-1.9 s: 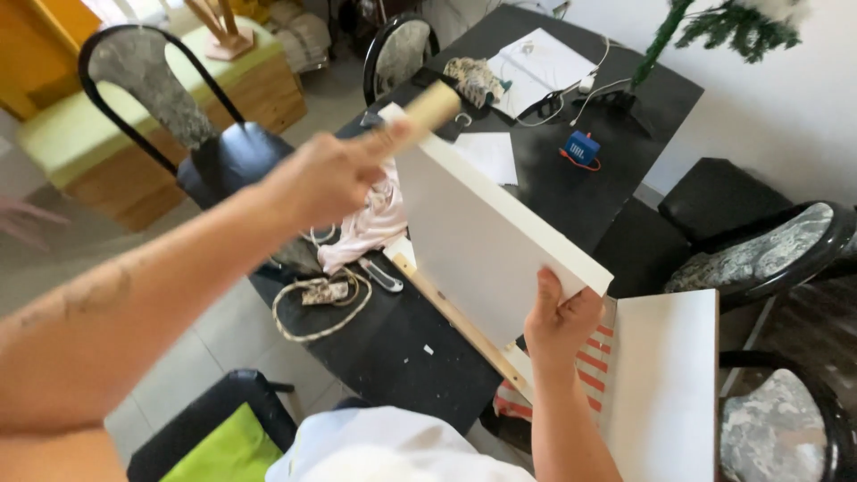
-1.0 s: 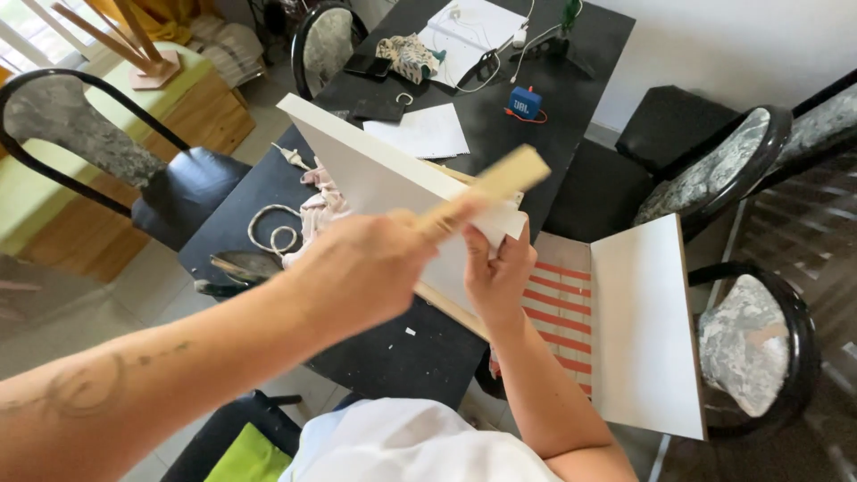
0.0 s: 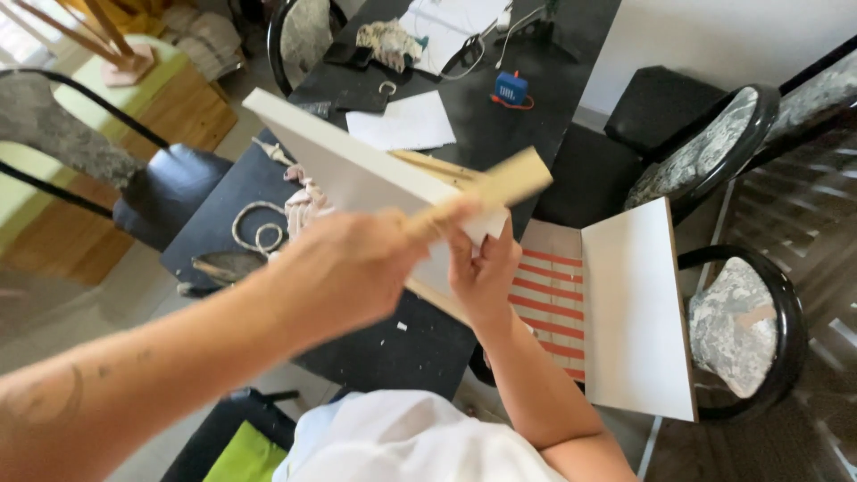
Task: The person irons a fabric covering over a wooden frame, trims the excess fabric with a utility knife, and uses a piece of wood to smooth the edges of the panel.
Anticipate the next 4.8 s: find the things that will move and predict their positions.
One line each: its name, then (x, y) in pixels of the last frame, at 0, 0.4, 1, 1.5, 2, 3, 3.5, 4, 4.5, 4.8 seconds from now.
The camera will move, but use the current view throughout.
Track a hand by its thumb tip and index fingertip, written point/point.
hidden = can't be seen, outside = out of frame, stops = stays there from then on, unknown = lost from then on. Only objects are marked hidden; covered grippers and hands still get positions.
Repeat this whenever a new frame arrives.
white rectangular panel: (368, 185) (369, 193) (392, 180) (392, 218) (384, 215) (365, 198) (349, 192) (326, 186) (334, 186) (335, 188)
long wooden stick: (449, 214) (443, 216) (446, 193) (309, 120) (277, 120) (209, 133) (228, 133) (223, 122) stops
left hand: (402, 242)/(465, 188) (382, 243)/(461, 190) (400, 238)/(440, 227) (302, 169)/(326, 115) (231, 137)/(261, 96) (237, 118)/(200, 133) (256, 117)/(241, 114) (251, 104)/(254, 98) stops
right hand: (456, 228)/(478, 202) (455, 228)/(471, 237) (475, 218)/(486, 220) (446, 199)/(475, 195) (446, 204)/(477, 201) (481, 222)/(499, 209) (479, 236)/(511, 219) (492, 214)/(489, 214) (517, 222)/(511, 233) (510, 225)/(512, 236)

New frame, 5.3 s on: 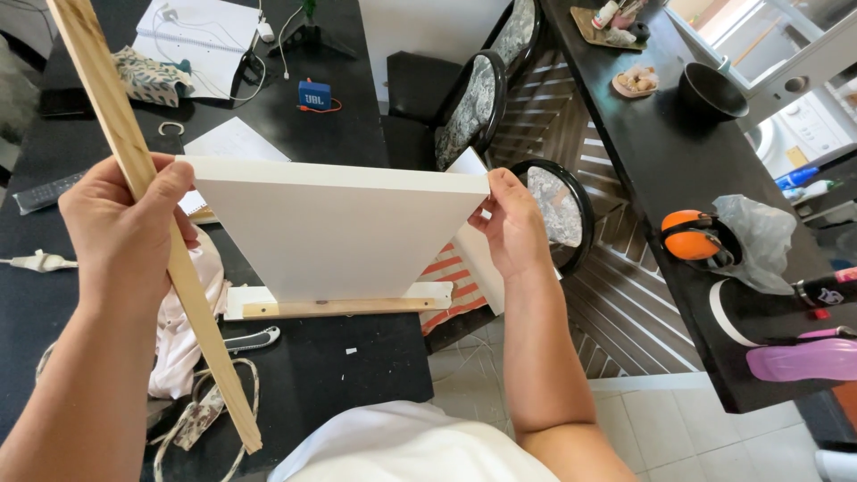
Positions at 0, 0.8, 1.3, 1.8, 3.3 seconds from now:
long wooden stick: (158, 214) (144, 241) (184, 289) (162, 287) (134, 218)
left hand: (189, 164)/(185, 177) (174, 176)/(165, 185) (198, 155)/(208, 177) (200, 149)/(200, 171) (184, 180)/(172, 157)
right hand: (490, 174)/(488, 191) (462, 210)/(469, 211) (458, 228)/(463, 215) (460, 224)/(464, 209) (481, 218)/(502, 188)

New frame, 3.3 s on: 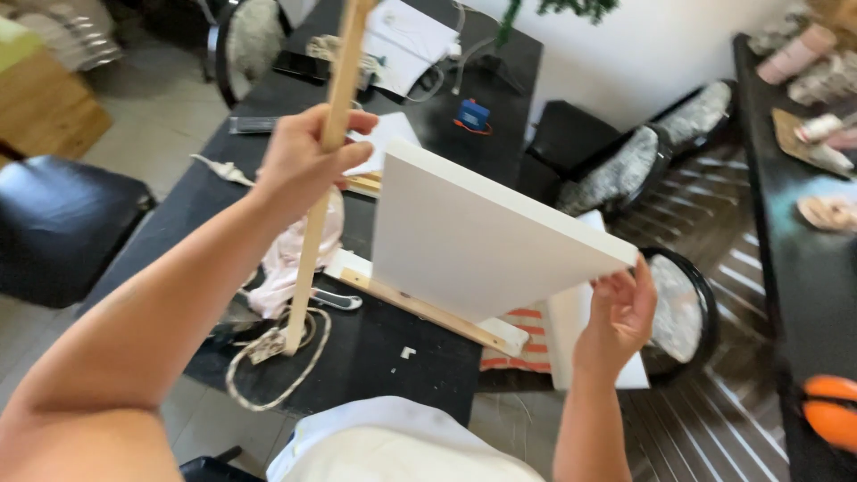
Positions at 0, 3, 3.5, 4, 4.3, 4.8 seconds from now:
white rectangular panel: (475, 241) (515, 273) (468, 280) outside outside outside
right hand: (602, 288)/(635, 268) (557, 305)/(557, 282) (582, 247)/(569, 245) (204, 428)/(237, 404) (373, 332)/(372, 334) (409, 358)/(414, 358)

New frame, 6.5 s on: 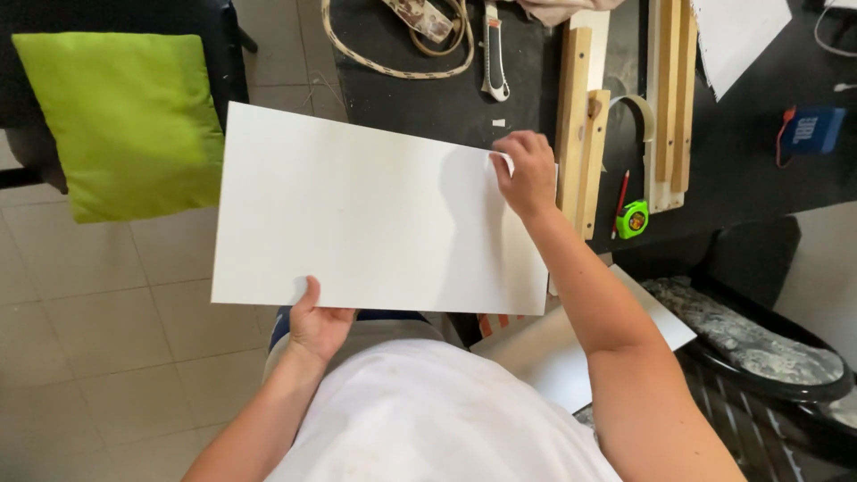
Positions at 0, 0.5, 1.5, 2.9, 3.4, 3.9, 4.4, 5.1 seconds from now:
white rectangular panel: (382, 221) (399, 209) (409, 209) (427, 203) (422, 207) (412, 199) (405, 202) (416, 206)
utility knife: (494, 54) (503, 44) (167, 81) (193, 112) (203, 169) (208, 216) (209, 256) (190, 191)
left hand: (310, 271)/(331, 260) (351, 261)/(364, 260) (199, 82)/(189, 104) (250, 140)/(218, 141) (255, 192)/(233, 195) (252, 230)/(230, 233) (252, 263)/(229, 269) (230, 192)/(206, 210)
right hand: (491, 154)/(494, 146) (500, 66)/(521, 67) (384, 149)/(418, 121) (395, 145)/(418, 124) (396, 143)/(419, 124) (395, 142)/(418, 120) (398, 143)/(403, 143) (393, 139)/(417, 121)

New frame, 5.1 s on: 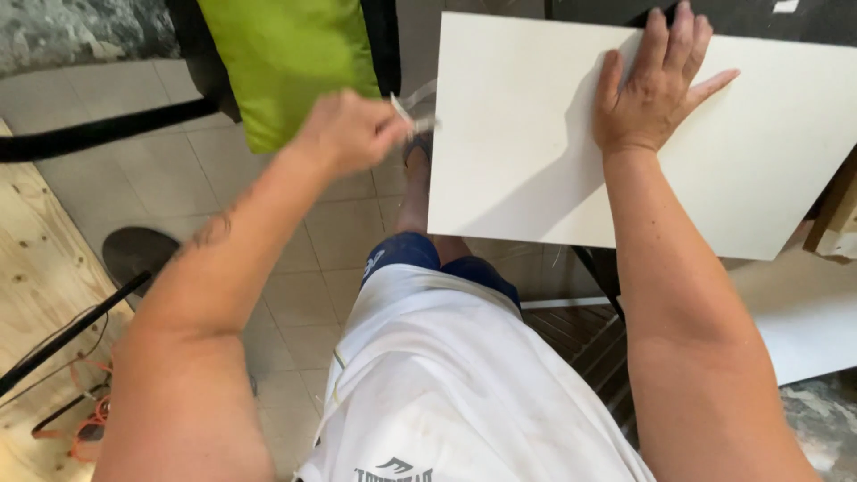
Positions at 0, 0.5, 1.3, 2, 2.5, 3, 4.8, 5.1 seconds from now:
white rectangular panel: (629, 141) (639, 149) (636, 158) (636, 183) (639, 188) (640, 189) (599, 183) (599, 183)
utility knife: (375, 127) (383, 59) (362, 56) (405, 16) (411, 24) (412, 22) (380, 238) (412, 313)
left hand: (406, 124)/(383, 146) (428, 65)/(399, 80) (387, 54)/(372, 74) (437, 10)/(401, 31) (435, 19)/(407, 46) (440, 20)/(407, 45) (387, 245)/(375, 243) (412, 326)/(403, 318)
right hand: (617, 45)/(653, 14) (619, 51)/(653, 19) (609, 63)/(650, 23) (617, 62)/(649, 35) stops

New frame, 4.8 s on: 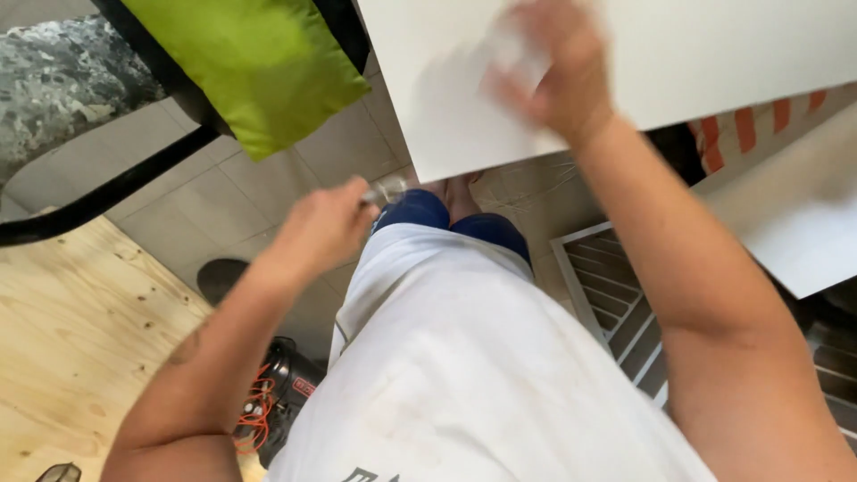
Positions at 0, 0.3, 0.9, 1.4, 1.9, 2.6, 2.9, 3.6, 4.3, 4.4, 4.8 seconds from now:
white rectangular panel: (616, 47) (616, 47) (584, 52) (557, 56) (570, 61) (602, 65) (634, 39) outside stops
utility knife: (364, 201) (427, 272) (352, 209) (357, 203) (377, 194) (386, 184) (377, 173) (440, 47) outside outside outside
left hand: (373, 206)/(361, 207) (429, 281)/(418, 276) (368, 203)/(378, 195) (367, 200)/(378, 194) (391, 187)/(377, 198) (406, 168)/(381, 188) (413, 166)/(391, 174) outside/(454, 15) unknown

